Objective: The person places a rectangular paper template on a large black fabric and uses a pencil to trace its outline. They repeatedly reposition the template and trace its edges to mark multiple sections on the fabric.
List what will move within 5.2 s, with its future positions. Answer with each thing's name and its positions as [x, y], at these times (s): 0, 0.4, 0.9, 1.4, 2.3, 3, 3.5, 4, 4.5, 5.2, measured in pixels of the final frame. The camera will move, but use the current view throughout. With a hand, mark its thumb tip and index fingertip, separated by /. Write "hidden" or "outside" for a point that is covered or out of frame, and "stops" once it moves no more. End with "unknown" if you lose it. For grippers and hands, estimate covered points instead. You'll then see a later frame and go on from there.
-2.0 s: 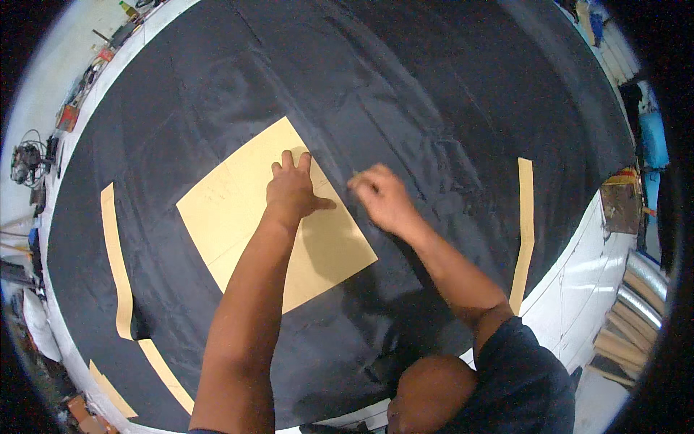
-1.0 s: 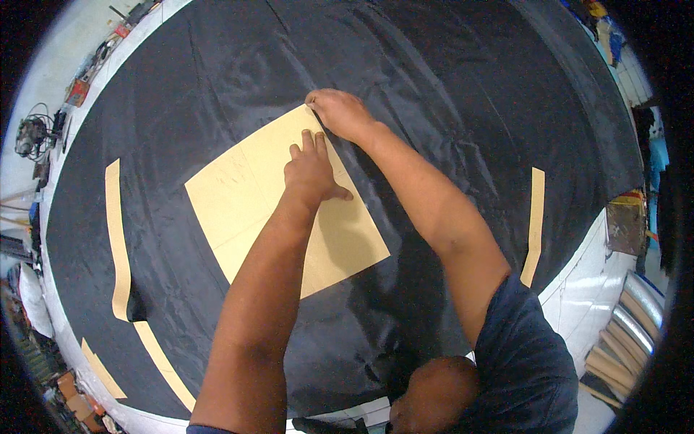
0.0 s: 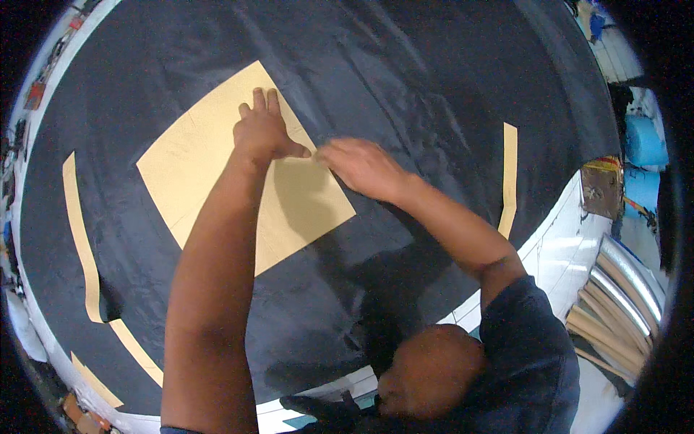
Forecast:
rectangular tan paper template: [243, 169] [242, 170] [241, 172] [243, 176] [242, 175] [241, 176] [241, 176] [221, 197] [182, 78] [196, 81]
small yellow pencil: [319, 156] [342, 198] [353, 187] [359, 196] [355, 207] [296, 122] [325, 190] [356, 265] [421, 231] hidden
left hand: [301, 157]/[268, 89] [300, 156]/[269, 88] [296, 152]/[279, 103] [327, 188]/[296, 143] [340, 208]/[299, 140] [335, 210]/[298, 141] [336, 207]/[299, 142] [283, 264]/[238, 243] [186, 118]/[150, 116] outside
right hand: [329, 164]/[324, 158] [354, 204]/[344, 198] [360, 193]/[355, 188] [365, 199]/[362, 192] [362, 210]/[359, 204] [303, 126]/[299, 120] [358, 200]/[352, 192] [351, 273]/[344, 262] [401, 236]/[389, 254] unknown

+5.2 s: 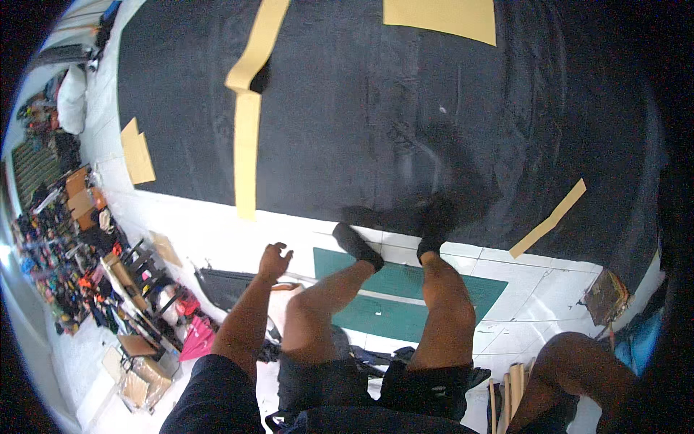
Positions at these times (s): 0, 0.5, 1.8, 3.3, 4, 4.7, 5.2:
rectangular tan paper template: [442, 15] [442, 15] [442, 15] outside outside outside outside
small yellow pencil: hidden hidden hidden [494, 38] hidden hidden [496, 22]
left hand: [293, 252]/[285, 245] [286, 322]/[279, 317] [260, 224]/[261, 227] [385, 9]/outside [384, 18]/outside [383, 18]/outside [364, 14]/outside

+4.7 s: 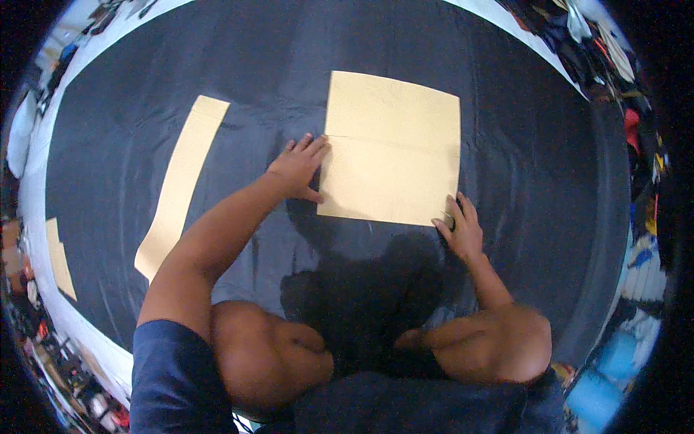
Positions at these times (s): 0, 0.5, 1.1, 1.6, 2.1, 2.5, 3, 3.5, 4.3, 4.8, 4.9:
rectangular tan paper template: [393, 148] [389, 146] [386, 145] [386, 145] [378, 138] [375, 132] [371, 129] [375, 134] [378, 138] [379, 138] [385, 137]
left hand: [314, 201]/[322, 145] [291, 195]/[301, 137] unknown
right hand: [434, 221]/[448, 196] [434, 203]/[447, 188] [435, 202]/[448, 186] [435, 203]/[448, 188] [442, 204]/[454, 189] [443, 204]/[457, 188] [445, 204]/[457, 186] [443, 205]/[455, 186] stops

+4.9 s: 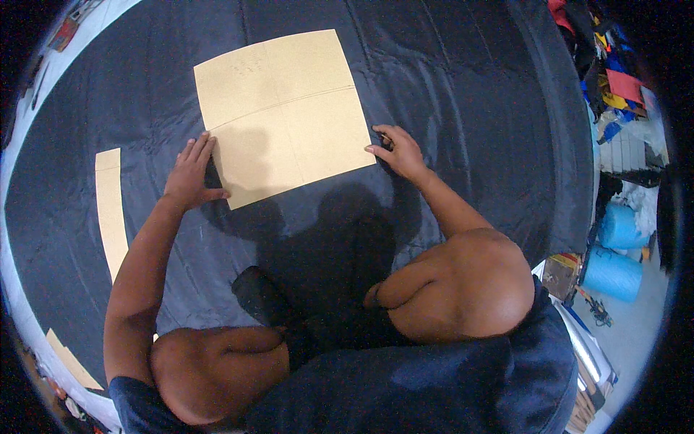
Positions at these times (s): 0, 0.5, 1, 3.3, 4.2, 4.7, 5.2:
small yellow pencil: [384, 138] [384, 141] [384, 142] [241, 39] [207, 64] [232, 51] [256, 44]
left hand: [223, 196]/[212, 137] [231, 191]/[219, 134] [233, 193]/[222, 137] [235, 136]/[227, 81] [235, 136]/[226, 79] [236, 136]/[229, 76] [232, 136]/[230, 73]
right hand: [369, 150]/[376, 128] [373, 148]/[374, 127] [375, 150]/[372, 125] [240, 32]/[249, 42] [208, 62]/[208, 61] [228, 53]/[230, 52] [252, 44]/[254, 44]

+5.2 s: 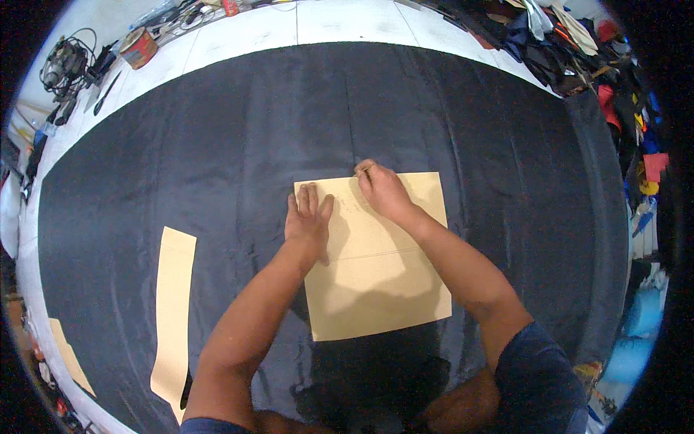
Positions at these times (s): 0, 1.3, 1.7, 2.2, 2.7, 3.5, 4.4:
small yellow pencil: [359, 171] [389, 171] [401, 171] [416, 170] [431, 167] [434, 169] [436, 170]
left hand: [320, 263]/[327, 195] [353, 247]/[354, 205] [361, 248]/[372, 198] [384, 243]/[372, 195] [383, 246]/[399, 189] [418, 236]/[413, 185] [423, 234]/[422, 177]
right hand: [356, 171]/[356, 169] [394, 171]/[393, 168] [408, 170]/[409, 166] [420, 168]/[418, 166] [433, 166]/[431, 165] [438, 167]/[437, 166] [440, 172]/[437, 170]

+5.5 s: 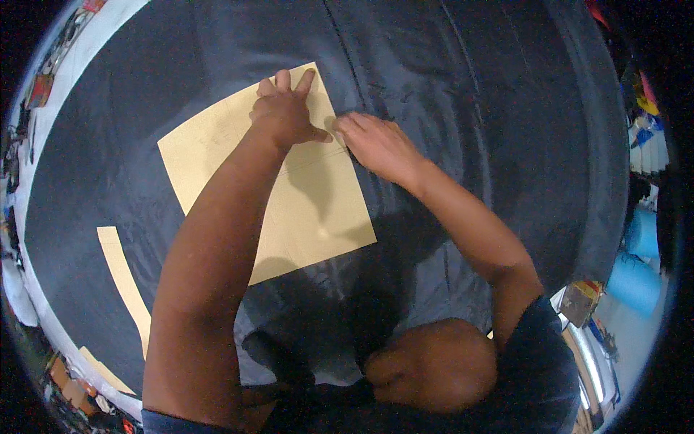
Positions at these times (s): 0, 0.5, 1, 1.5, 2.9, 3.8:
small yellow pencil: [337, 130] [347, 160] [374, 191] [356, 218] [357, 158] [360, 192]
left hand: [321, 141]/[306, 70] [321, 139]/[306, 69] [321, 140]/[306, 68] [319, 129]/[300, 70] [353, 210]/[336, 144] [357, 217]/[336, 145]
right hand: [342, 135]/[338, 126] [355, 166]/[349, 156] [375, 199]/[367, 186] [356, 222]/[353, 202] [364, 160]/[360, 152] [371, 207]/[363, 194]

